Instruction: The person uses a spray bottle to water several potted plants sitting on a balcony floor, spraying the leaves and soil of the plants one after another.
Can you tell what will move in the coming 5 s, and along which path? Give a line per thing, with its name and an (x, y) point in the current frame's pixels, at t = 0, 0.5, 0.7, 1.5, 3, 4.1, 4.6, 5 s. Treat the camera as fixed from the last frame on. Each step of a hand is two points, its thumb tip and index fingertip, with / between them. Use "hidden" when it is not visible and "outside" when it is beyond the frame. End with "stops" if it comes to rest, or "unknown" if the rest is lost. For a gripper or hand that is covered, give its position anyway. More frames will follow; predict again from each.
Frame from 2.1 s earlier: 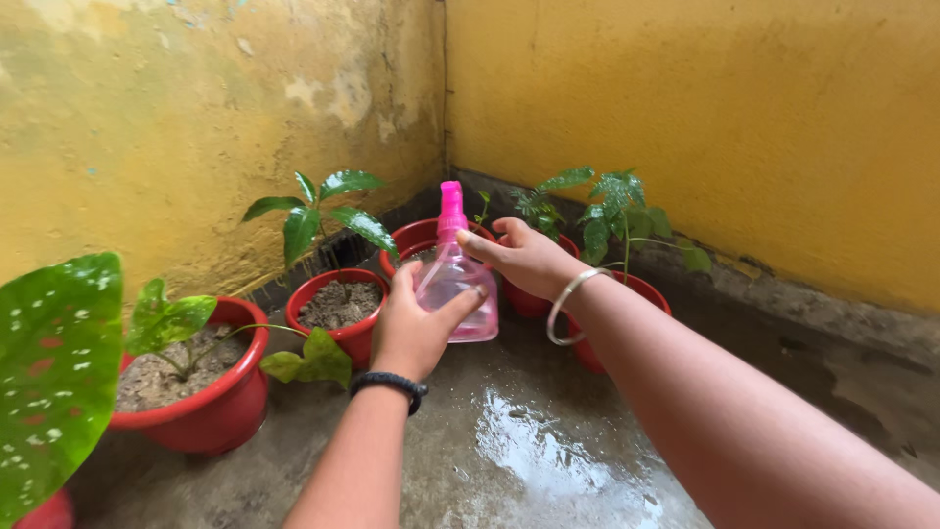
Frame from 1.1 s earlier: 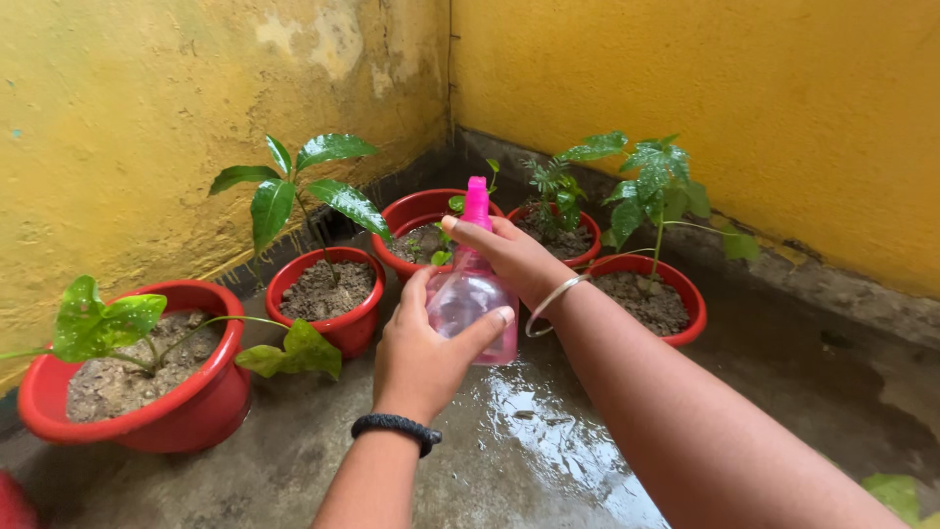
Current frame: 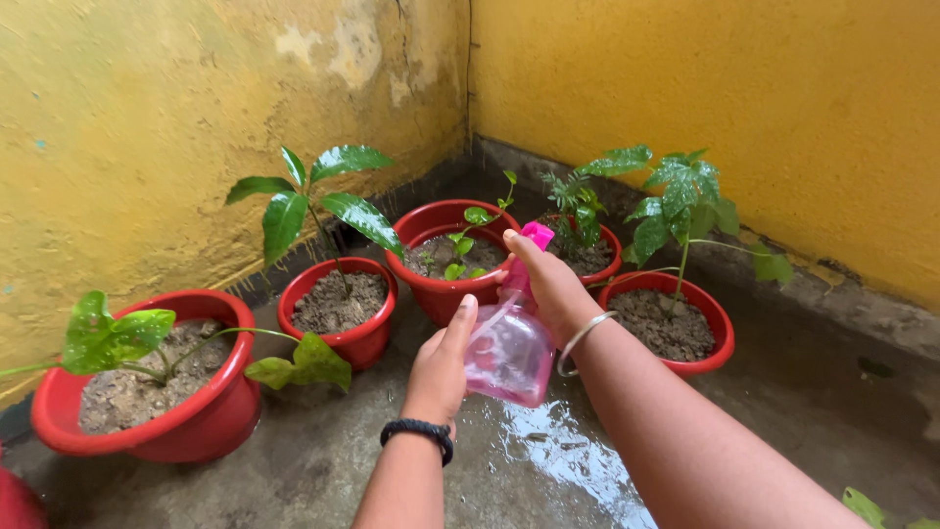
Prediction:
translucent pink spray bottle: (514, 326) (503, 334) (497, 336) (495, 346) (509, 344) (572, 312) (589, 302) (603, 307)
left hand: (466, 301)/(494, 320) (460, 305)/(475, 326) (451, 308)/(470, 348) (455, 314)/(460, 363) (460, 314)/(491, 334) (534, 276)/(526, 324) (564, 260)/(549, 298) (577, 259)/(556, 307)
right hand: (512, 234)/(505, 269) (495, 243)/(494, 265) (483, 243)/(481, 259) (488, 248)/(482, 258) (496, 246)/(500, 268) (576, 189)/(564, 226) (604, 176)/(592, 209) (626, 185)/(610, 216)

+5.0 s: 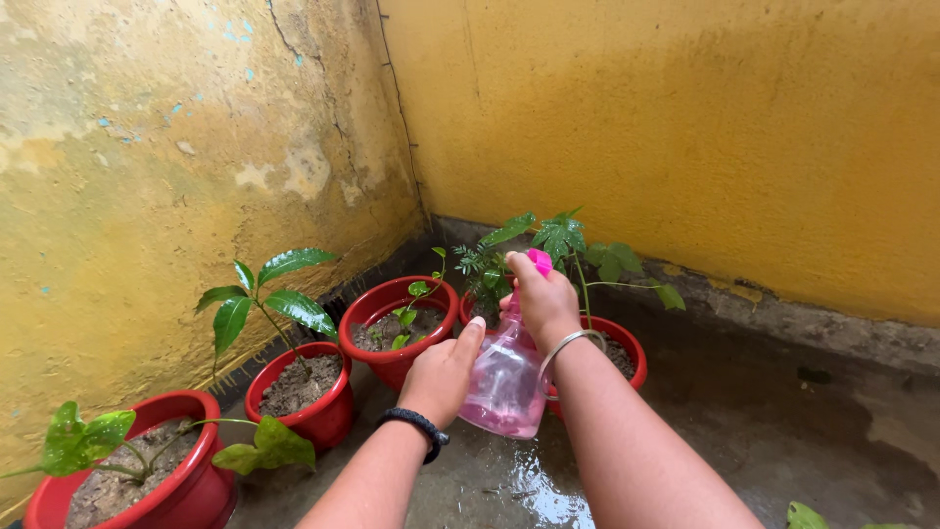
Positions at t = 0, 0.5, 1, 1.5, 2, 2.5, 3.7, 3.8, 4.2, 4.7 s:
translucent pink spray bottle: (511, 359) (527, 357) (528, 354) (534, 360) (530, 353) (530, 353) (526, 350) (526, 349) (528, 350) (534, 352)
left hand: (475, 321)/(476, 363) (494, 322)/(492, 364) (501, 327)/(492, 364) (513, 335)/(511, 362) (541, 374)/(505, 334) (542, 374)/(507, 342) (539, 378)/(503, 342) (538, 377)/(500, 339) (536, 373)/(509, 342) (545, 374)/(510, 339)

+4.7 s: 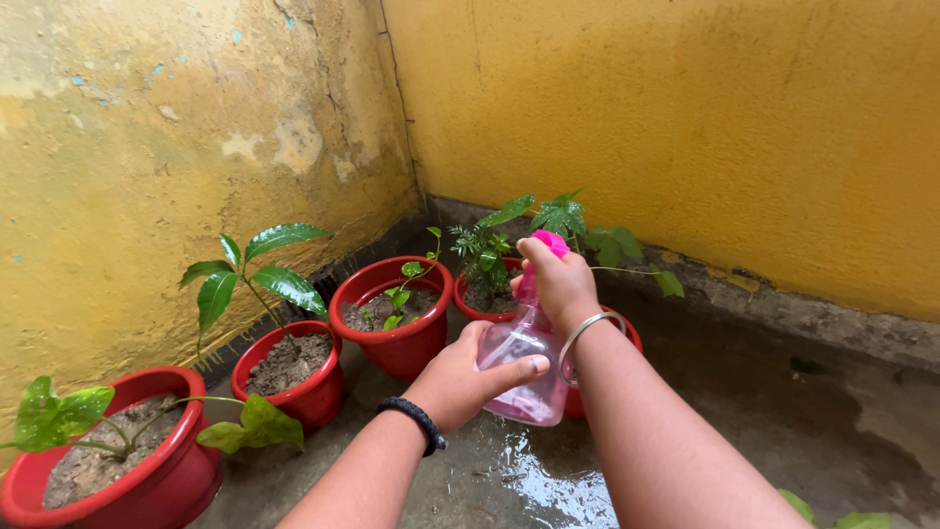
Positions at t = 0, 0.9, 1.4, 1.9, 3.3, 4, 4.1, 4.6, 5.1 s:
translucent pink spray bottle: (529, 342) (533, 336) (529, 351) (506, 362) (549, 347) (582, 338) (586, 336) (589, 337) (578, 345)
left hand: (540, 366)/(504, 329) (541, 365)/(504, 324) (540, 375)/(509, 343) (512, 382)/(486, 358) (561, 372)/(523, 333) (596, 365)/(553, 323) (595, 361)/(553, 322) (598, 363)/(552, 321) (590, 370)/(548, 334)
right hand: (524, 240)/(523, 261) (534, 230)/(533, 258) (520, 247)/(522, 277) (498, 259)/(503, 288) (551, 249)/(553, 268) (598, 236)/(592, 255) (604, 236)/(597, 255) (610, 235)/(601, 256) (592, 246)/(587, 268)

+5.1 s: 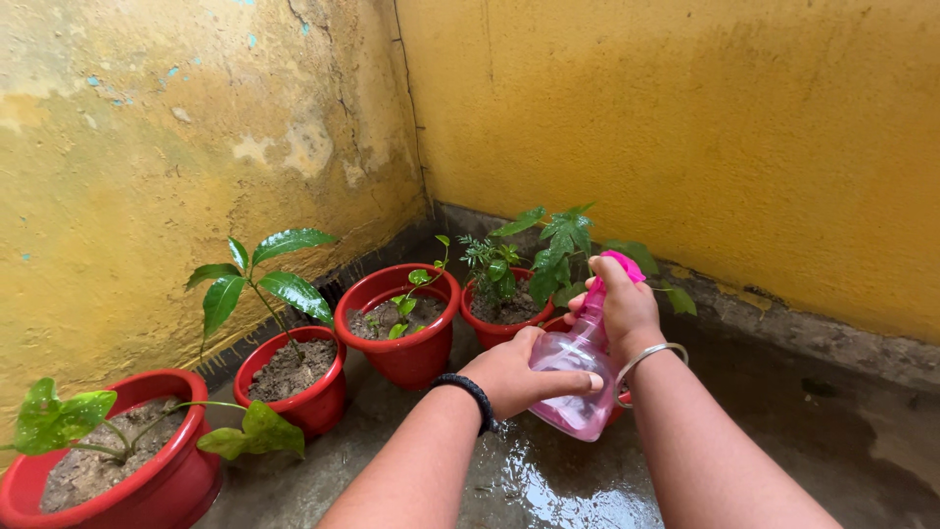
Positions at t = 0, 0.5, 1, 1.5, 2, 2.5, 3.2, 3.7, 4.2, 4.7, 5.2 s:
translucent pink spray bottle: (579, 359) (580, 363) (590, 348) (604, 343) (588, 350) (539, 367) (496, 375) (489, 372) (463, 386) (451, 397) (380, 408)
left hand: (590, 387)/(548, 346) (593, 387)/(555, 346) (599, 377)/(556, 333) (611, 374)/(556, 326) (593, 378)/(546, 335) (547, 390)/(509, 358) (502, 398)/(474, 374) (494, 403)/(469, 371) (464, 408)/(448, 376) (448, 414)/(441, 386) (330, 386)/(379, 401)
right hand: (596, 258)/(589, 280) (589, 262)/(583, 286) (613, 251)/(605, 272) (640, 253)/(628, 271) (614, 245)/(607, 269) (547, 253)/(545, 278) (503, 277)/(505, 299) (497, 276)/(496, 295) (454, 285)/(453, 305) (445, 293)/(445, 317) (358, 294)/(358, 305)

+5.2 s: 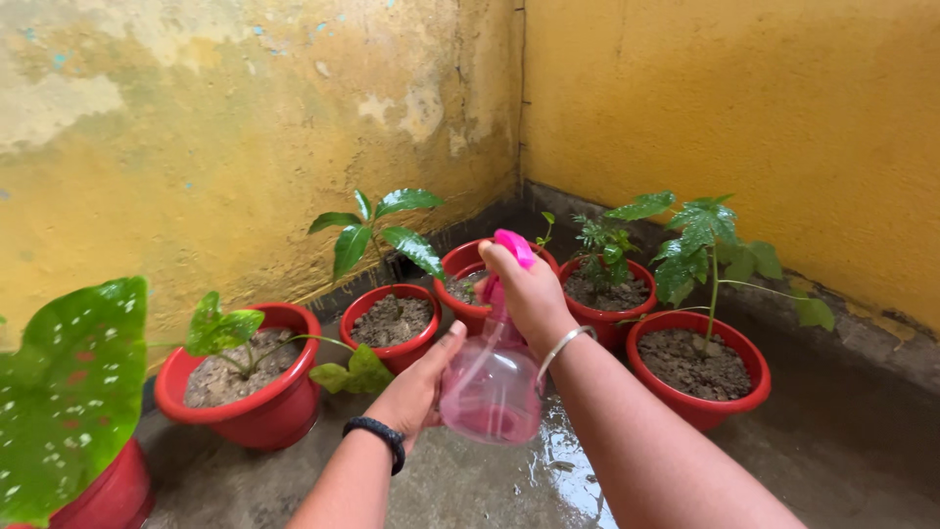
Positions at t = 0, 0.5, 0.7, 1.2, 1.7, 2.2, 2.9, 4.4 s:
translucent pink spray bottle: (495, 356) (450, 372) (444, 379) (446, 385) (444, 375) (423, 379) (425, 375) (434, 377)
left hand: (456, 327)/(487, 350) (412, 340)/(447, 352) (403, 347)/(434, 350) (400, 344)/(423, 344) (400, 340)/(435, 345) (375, 346)/(412, 350) (378, 344)/(415, 347) (389, 344)/(421, 339)
right hand: (488, 246)/(479, 258) (427, 257)/(428, 275) (410, 269)/(417, 290) (412, 282)/(412, 297) (413, 269)/(414, 284) (393, 275)/(396, 295) (396, 277)/(397, 294) (406, 277)/(406, 286)

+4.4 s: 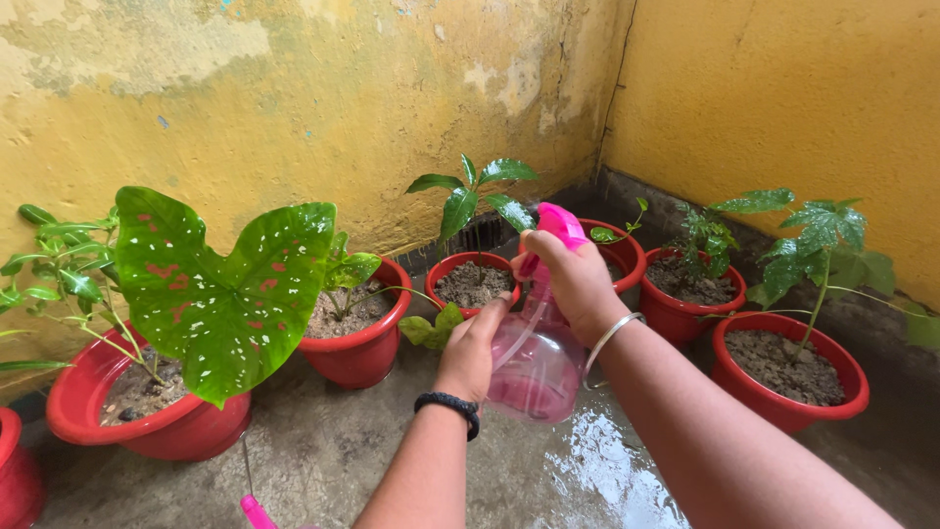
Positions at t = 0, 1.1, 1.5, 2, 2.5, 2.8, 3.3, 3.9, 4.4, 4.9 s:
translucent pink spray bottle: (538, 334) (555, 334) (561, 336) (547, 336) (545, 342) (536, 340) (444, 331) (430, 347) (423, 358) (427, 371)
left hand: (497, 297)/(520, 298) (515, 296)/(532, 300) (522, 298)/(532, 300) (510, 298)/(536, 300) (506, 302)/(519, 300) (496, 297)/(521, 305) (398, 298)/(426, 308) (396, 315)/(419, 317) (384, 321)/(410, 322) (388, 329)/(422, 335)
right hand: (530, 233)/(522, 244) (550, 234)/(540, 239) (553, 234)/(543, 238) (538, 236)/(529, 250) (532, 240)/(522, 256) (525, 237)/(517, 255) (421, 228)/(416, 238) (399, 252)/(394, 266) (390, 256)/(394, 275) (397, 256)/(390, 272)

